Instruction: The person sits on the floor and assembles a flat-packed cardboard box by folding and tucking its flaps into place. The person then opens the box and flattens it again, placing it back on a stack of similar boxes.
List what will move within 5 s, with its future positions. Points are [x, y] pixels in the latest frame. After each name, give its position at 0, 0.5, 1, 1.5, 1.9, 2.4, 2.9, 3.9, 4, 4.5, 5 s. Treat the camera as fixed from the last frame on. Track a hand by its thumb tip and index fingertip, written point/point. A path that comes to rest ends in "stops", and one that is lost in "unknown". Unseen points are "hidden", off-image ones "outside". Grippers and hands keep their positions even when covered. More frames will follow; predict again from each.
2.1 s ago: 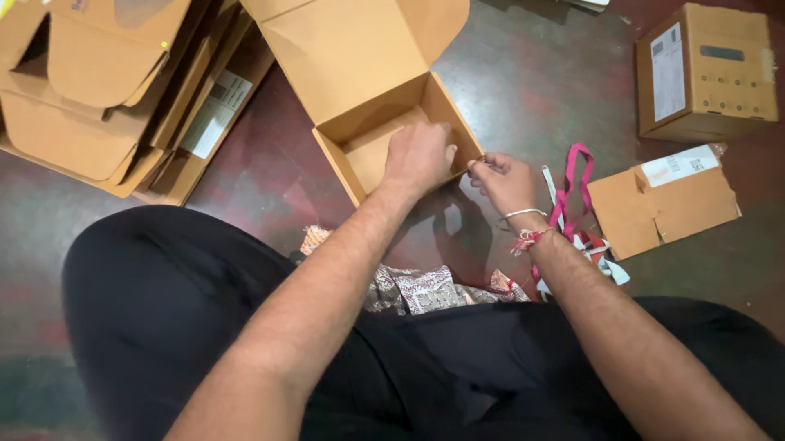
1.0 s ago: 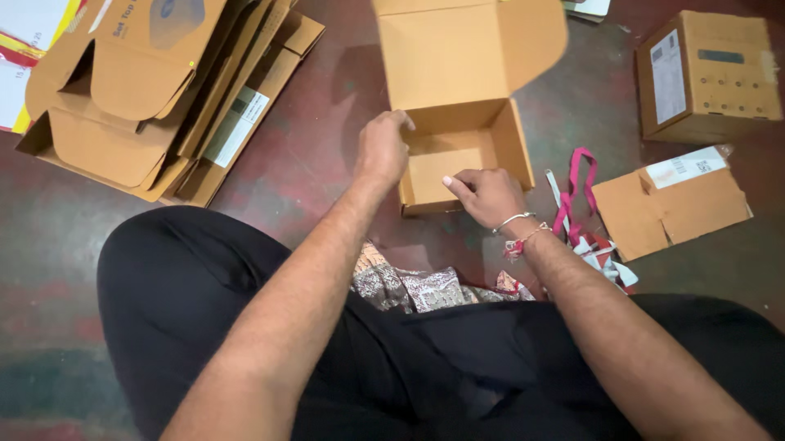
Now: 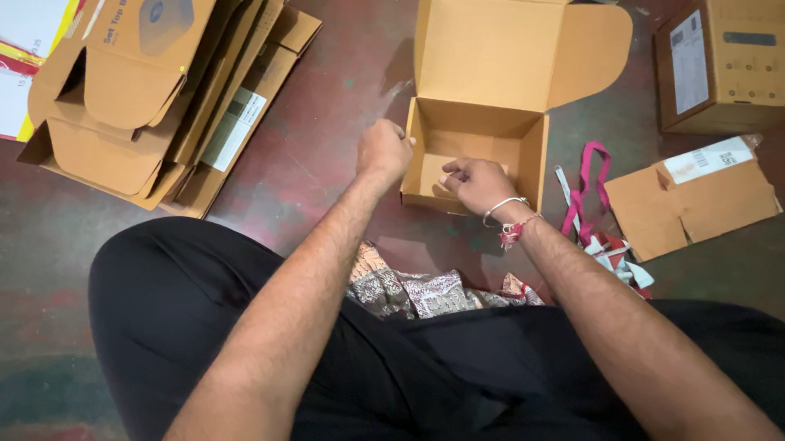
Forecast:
open brown cardboard mailer box: [481, 116] [488, 116] [490, 121] [489, 123] [485, 122] [491, 123] [492, 125] [495, 122] [500, 126] [507, 135] [506, 139]
right hand: [443, 181]/[448, 171] [438, 173]/[433, 173] [428, 172]/[415, 174] [427, 164]/[420, 176] [430, 151]/[425, 168] [433, 148]/[417, 175] [441, 139]/[417, 167] [416, 196]/[439, 170] [414, 197]/[441, 179] [417, 177]/[436, 168] [447, 148]/[451, 139]

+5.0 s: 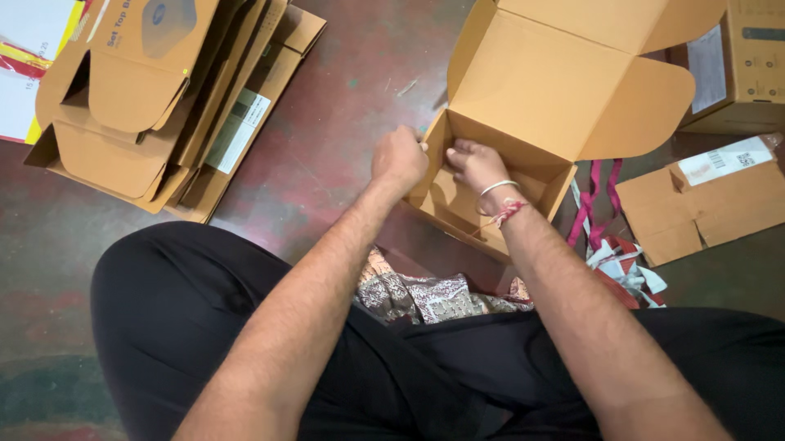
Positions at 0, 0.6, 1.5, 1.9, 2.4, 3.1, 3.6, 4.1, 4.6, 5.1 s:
open brown cardboard mailer box: [509, 140] [514, 132] [528, 128] [501, 116] [454, 116] [457, 115] [453, 115] [450, 117] [440, 129] [436, 134]
left hand: [421, 147]/[422, 144] [430, 140]/[422, 122] [401, 132]/[398, 122] [340, 135]/[338, 131] [408, 136]/[411, 117] [389, 166]/[398, 161] [401, 226]/[379, 149] [466, 201]/[461, 179] [490, 212]/[489, 196] [492, 205]/[498, 199]
right hand: [450, 151]/[454, 141] [472, 139]/[470, 142] [457, 208]/[459, 179] [461, 219]/[449, 208] [432, 216]/[441, 201] [501, 197]/[492, 192] [494, 204]/[484, 198] [542, 163]/[550, 155] [542, 159]/[543, 160] [533, 157]/[544, 168]

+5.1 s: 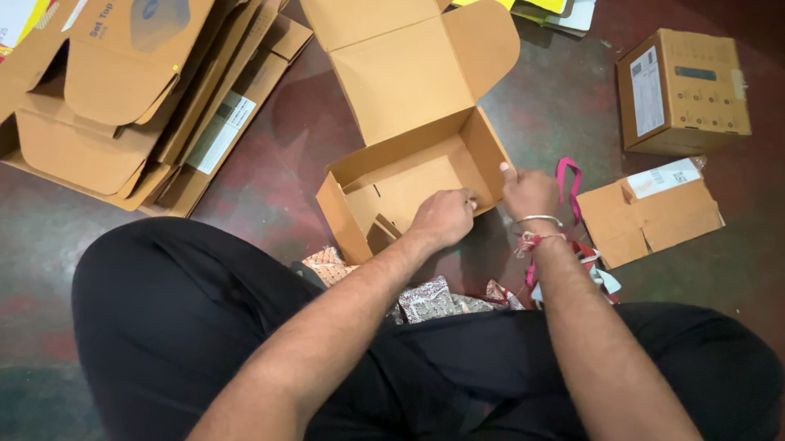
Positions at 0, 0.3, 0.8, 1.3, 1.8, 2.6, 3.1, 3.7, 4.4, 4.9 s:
open brown cardboard mailer box: [420, 136] [422, 123] [404, 128] [403, 130] [406, 133] [399, 130] [401, 128] [398, 128] [399, 127] [390, 135]
left hand: [471, 205]/[475, 200] [470, 203]/[464, 181] [471, 206]/[461, 190] [476, 203]/[475, 189] [466, 192]/[469, 191] [459, 193]/[462, 187] [470, 189]/[466, 184] [479, 204]/[454, 166] [465, 203]/[461, 156] [458, 192]/[446, 171]
right hand: [505, 164]/[513, 176] [501, 163]/[506, 178] [486, 168]/[489, 183] [485, 170]/[490, 182] [485, 174]/[486, 192] [478, 174]/[484, 184] [477, 172]/[485, 181] [476, 174]/[474, 186] [474, 176]/[480, 193] [473, 174]/[481, 189]

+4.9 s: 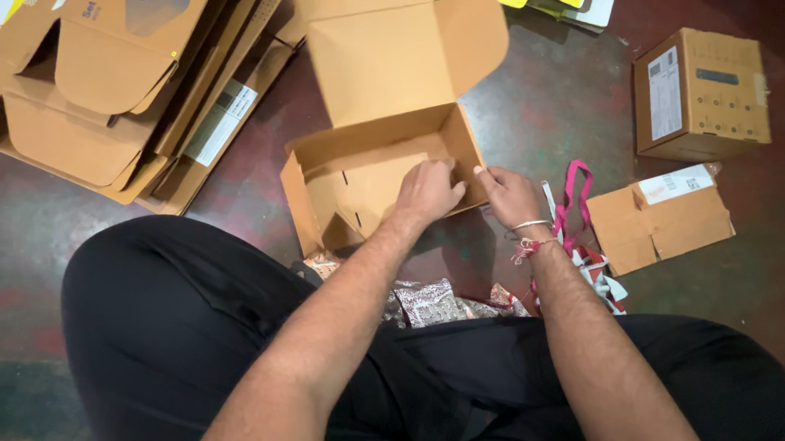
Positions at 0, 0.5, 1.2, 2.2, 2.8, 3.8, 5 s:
open brown cardboard mailer box: [392, 125] [393, 126] [397, 128] [406, 125] [403, 129] [402, 123] [473, 91]
left hand: [462, 187]/[450, 166] [466, 170]/[432, 124] [469, 176]/[442, 126] [463, 164]/[461, 162] [448, 174]/[459, 173] [452, 176]/[455, 179] [451, 180]/[446, 184]
right hand: [478, 170]/[485, 184] [474, 185]/[482, 181] [483, 196]/[486, 185] [465, 152]/[464, 154] [463, 150]/[465, 156] [467, 134]/[465, 145] [475, 175]/[498, 174]

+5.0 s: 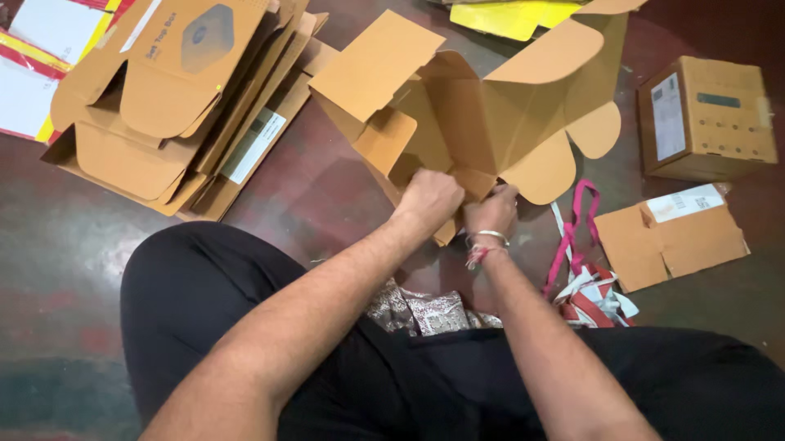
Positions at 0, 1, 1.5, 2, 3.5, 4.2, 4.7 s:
open brown cardboard mailer box: [466, 120] [466, 126] [472, 135] [476, 140] [446, 140] [428, 135] [414, 139]
left hand: [448, 198]/[443, 202] [425, 175]/[423, 177] [422, 166]/[423, 162] [427, 169]/[427, 166] [428, 203]/[422, 192] [456, 201]/[449, 192] [457, 208]/[448, 197]
right hand: [472, 195]/[493, 194] [451, 203]/[462, 202] [430, 211]/[433, 201] [424, 241]/[426, 204] [483, 197]/[470, 187] [476, 182]/[487, 172] [471, 195]/[483, 193]

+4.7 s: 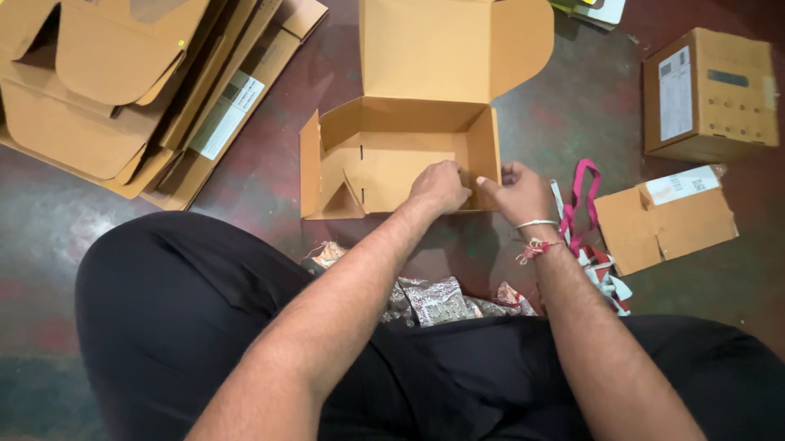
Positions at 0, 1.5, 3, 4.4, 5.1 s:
open brown cardboard mailer box: [422, 113] [417, 117] [390, 117] stops
left hand: [468, 192]/[457, 179] [493, 207]/[470, 186] [484, 181]/[451, 133] [483, 188]/[443, 122] [477, 188]/[445, 127]

